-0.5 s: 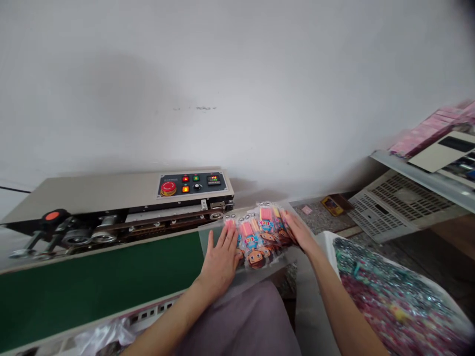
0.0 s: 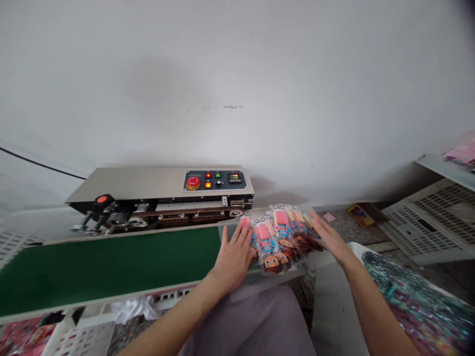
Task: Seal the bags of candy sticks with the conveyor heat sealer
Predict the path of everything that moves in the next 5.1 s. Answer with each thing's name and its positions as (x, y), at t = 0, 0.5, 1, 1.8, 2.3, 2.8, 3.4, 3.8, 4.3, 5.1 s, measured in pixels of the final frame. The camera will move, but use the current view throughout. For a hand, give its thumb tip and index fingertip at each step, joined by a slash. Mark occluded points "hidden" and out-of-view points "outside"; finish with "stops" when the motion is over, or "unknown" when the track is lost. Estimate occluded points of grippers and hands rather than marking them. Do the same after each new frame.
candy stick bag with cartoon girl: (245, 242) (222, 244) (150, 251) (150, 251) hidden hidden hidden hidden hidden hidden
candy stick bag with cartoon girl: hidden (264, 245) (251, 244) (233, 242) (162, 251) (162, 251) hidden hidden hidden hidden
candy stick bag with cartoon girl: hidden hidden hidden (257, 245) (259, 248) (255, 249) (251, 247) (251, 253) (250, 252) (248, 243)
left hand: (252, 250)/(254, 231) (239, 245)/(235, 228) (255, 252)/(258, 232) (236, 247)/(239, 231) (262, 257)/(261, 236) (260, 260)/(261, 238) (251, 258)/(259, 237) (257, 270)/(260, 248) (261, 269)/(260, 245) (256, 253)/(257, 235)
right hand: (311, 220)/(306, 212) (296, 226)/(294, 214) (283, 237)/(281, 219) (258, 244)/(254, 229) (263, 231)/(257, 226) (258, 228)/(254, 227) (270, 235)/(264, 222) (260, 228)/(258, 225) (253, 223)/(252, 226) (268, 238)/(265, 227)

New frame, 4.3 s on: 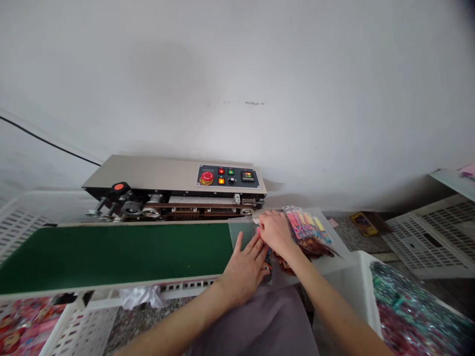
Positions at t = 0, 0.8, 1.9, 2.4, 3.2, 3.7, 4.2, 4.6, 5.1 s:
candy stick bag with cartoon girl: (263, 251) (260, 242) (141, 245) (141, 245) hidden hidden hidden hidden hidden
candy stick bag with cartoon girl: hidden (274, 239) (229, 242) (159, 243) (159, 243) hidden hidden hidden hidden
candy stick bag with cartoon girl: hidden hidden hidden (266, 243) (264, 242) (260, 239) (258, 241) (239, 241) (170, 243)
left hand: (272, 269)/(271, 245) (267, 253)/(268, 235) (252, 245)/(247, 228) (259, 250)/(264, 234) (258, 248)/(262, 232) (257, 250)/(267, 233) (263, 251)/(264, 234) (247, 244)/(249, 228) (269, 250)/(268, 230)
right hand: (264, 223)/(262, 225) (279, 239)/(276, 227) (275, 234)/(274, 223) (269, 246)/(271, 233) (273, 239)/(270, 231) (280, 243)/(274, 229) (278, 244)/(270, 229) (266, 240)/(260, 226) (278, 239)/(270, 227)

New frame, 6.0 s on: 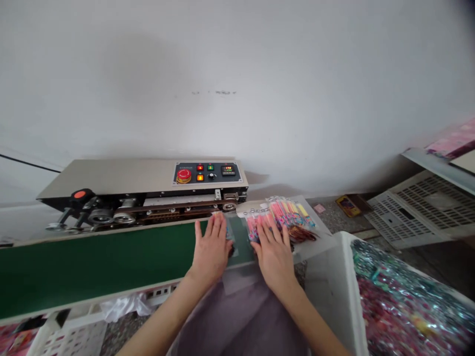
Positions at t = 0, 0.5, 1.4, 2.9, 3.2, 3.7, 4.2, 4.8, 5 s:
candy stick bag with cartoon girl: (220, 237) (144, 249) (144, 249) hidden hidden hidden hidden hidden hidden
candy stick bag with cartoon girl: hidden (247, 236) (236, 236) outside hidden hidden hidden hidden hidden
candy stick bag with cartoon girl: hidden hidden (251, 237) (159, 244) (159, 244) (159, 244) hidden hidden hidden
candy stick bag with cartoon girl: hidden hidden hidden (248, 234) (232, 235) (160, 247) (160, 247) hidden hidden
candy stick bag with cartoon girl: hidden hidden hidden (272, 232) (269, 232) (270, 235) (240, 237) (164, 246) (164, 246)
left hand: (230, 237)/(229, 220) (242, 243)/(247, 226) (238, 239)/(240, 222) (258, 241)/(255, 223) (236, 241)/(237, 225) (279, 247)/(275, 226) (244, 247)/(246, 225) (245, 232)/(248, 225) (256, 223)/(257, 224)
right hand: (254, 241)/(256, 226) (253, 238)/(253, 222) (259, 239)/(249, 226) (278, 221)/(279, 208) (264, 227)/(271, 212) (279, 223)/(280, 208) (268, 227)/(274, 211) (269, 224)/(270, 212) (266, 227)/(270, 216)

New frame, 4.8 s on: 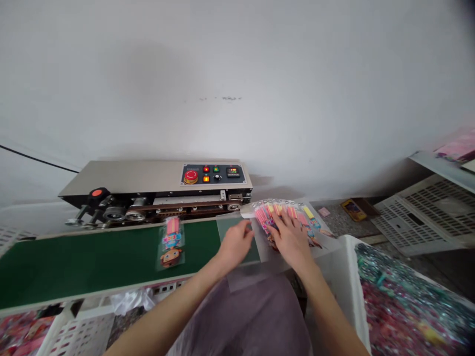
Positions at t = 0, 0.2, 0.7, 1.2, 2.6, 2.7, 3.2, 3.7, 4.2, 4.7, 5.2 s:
pile of candy stick bags: (289, 227) (291, 228) (294, 230) (293, 230) (294, 229) (293, 228) (302, 227) stops
candy stick bag with cartoon girl: (266, 227) (263, 229) (254, 233) (247, 234) (35, 258) (35, 258) hidden hidden hidden hidden hidden
candy stick bag with cartoon girl: hidden hidden hidden (263, 233) (249, 234) (248, 233) (218, 236) (146, 245) (146, 245) hidden hidden
candy stick bag with cartoon girl: hidden hidden hidden hidden (266, 231) (267, 230) (259, 230) (259, 231) (248, 224) (242, 239) (237, 245)
left hand: (249, 232)/(252, 226) (259, 224)/(261, 225) (241, 221)/(242, 220) (251, 242)/(251, 225) (257, 238)/(259, 221) (253, 238)/(256, 223) (223, 233)/(229, 221) (247, 242)/(251, 232) (251, 219)/(250, 221) (251, 217)/(249, 224) (247, 220)/(245, 225)
right hand: (272, 225)/(273, 213) (270, 228)/(273, 218) (267, 225)/(267, 216) (265, 228)/(263, 215) (273, 212)/(270, 212) (273, 212)/(270, 212) (256, 210)/(255, 212) (254, 208)/(252, 210) (256, 214)/(259, 206) (254, 219)/(256, 219) (253, 221)/(251, 221)

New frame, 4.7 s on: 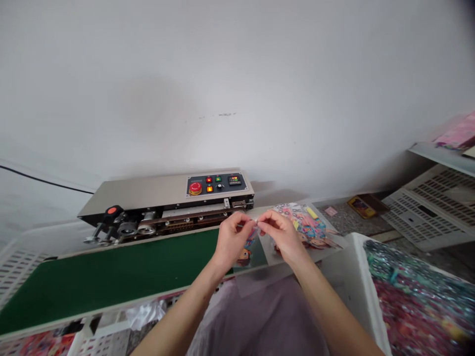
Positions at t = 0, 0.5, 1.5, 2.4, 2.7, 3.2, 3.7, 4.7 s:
pile of candy stick bags: (306, 227) (306, 227) (302, 230) (298, 229) (299, 229) (291, 229) (298, 228) (301, 226)
candy stick bag with cartoon girl: (247, 243) (243, 249) (254, 240) (250, 240) (253, 239) (220, 245) (151, 257) hidden
yellow candy stick bag with cartoon girl: hidden hidden hidden hidden hidden (259, 237) (248, 239) (117, 265)
left hand: (254, 222)/(253, 228) (251, 225)/(250, 230) (259, 250)/(260, 232) (258, 247)/(259, 232) (262, 248)/(261, 232) (242, 244)/(242, 229) (256, 249)/(255, 232) (266, 251)/(262, 234)
right hand: (257, 223)/(259, 223) (257, 225)/(255, 225) (277, 222)/(269, 220) (279, 237)/(281, 222) (275, 236)/(275, 221) (262, 230)/(259, 217) (269, 236)/(262, 225) (261, 221)/(254, 219)

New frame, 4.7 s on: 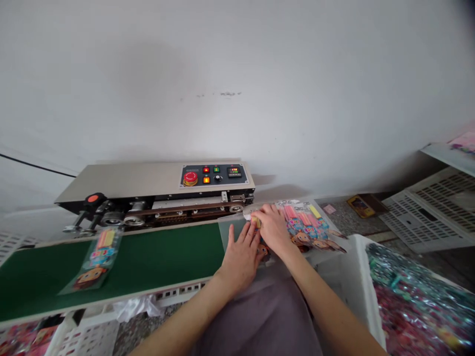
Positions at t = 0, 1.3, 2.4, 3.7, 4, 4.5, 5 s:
pile of candy stick bags: (304, 226) (307, 228) (308, 228) (303, 229) (305, 230) (289, 235) (293, 236)
yellow candy stick bag with cartoon girl: (258, 238) (148, 250) hidden hidden hidden hidden hidden
yellow candy stick bag with cartoon girl: hidden (259, 236) (100, 260) hidden hidden hidden hidden
candy stick bag with cartoon girl: hidden hidden (257, 235) (240, 236) (203, 241) stops
candy stick bag with cartoon girl: hidden hidden hidden (260, 233) (260, 234) (226, 239) (151, 252)
left hand: (264, 250)/(261, 231) (266, 250)/(265, 228) (257, 243)/(262, 228) (246, 247)/(246, 231) (257, 239)/(257, 225) (237, 244)/(237, 226) (272, 249)/(268, 232)
right hand: (260, 218)/(253, 215) (280, 231)/(281, 214) (271, 216)/(260, 212) (257, 240)/(261, 222) (277, 228)/(280, 214) (257, 237)/(260, 218) (272, 235)/(271, 218)

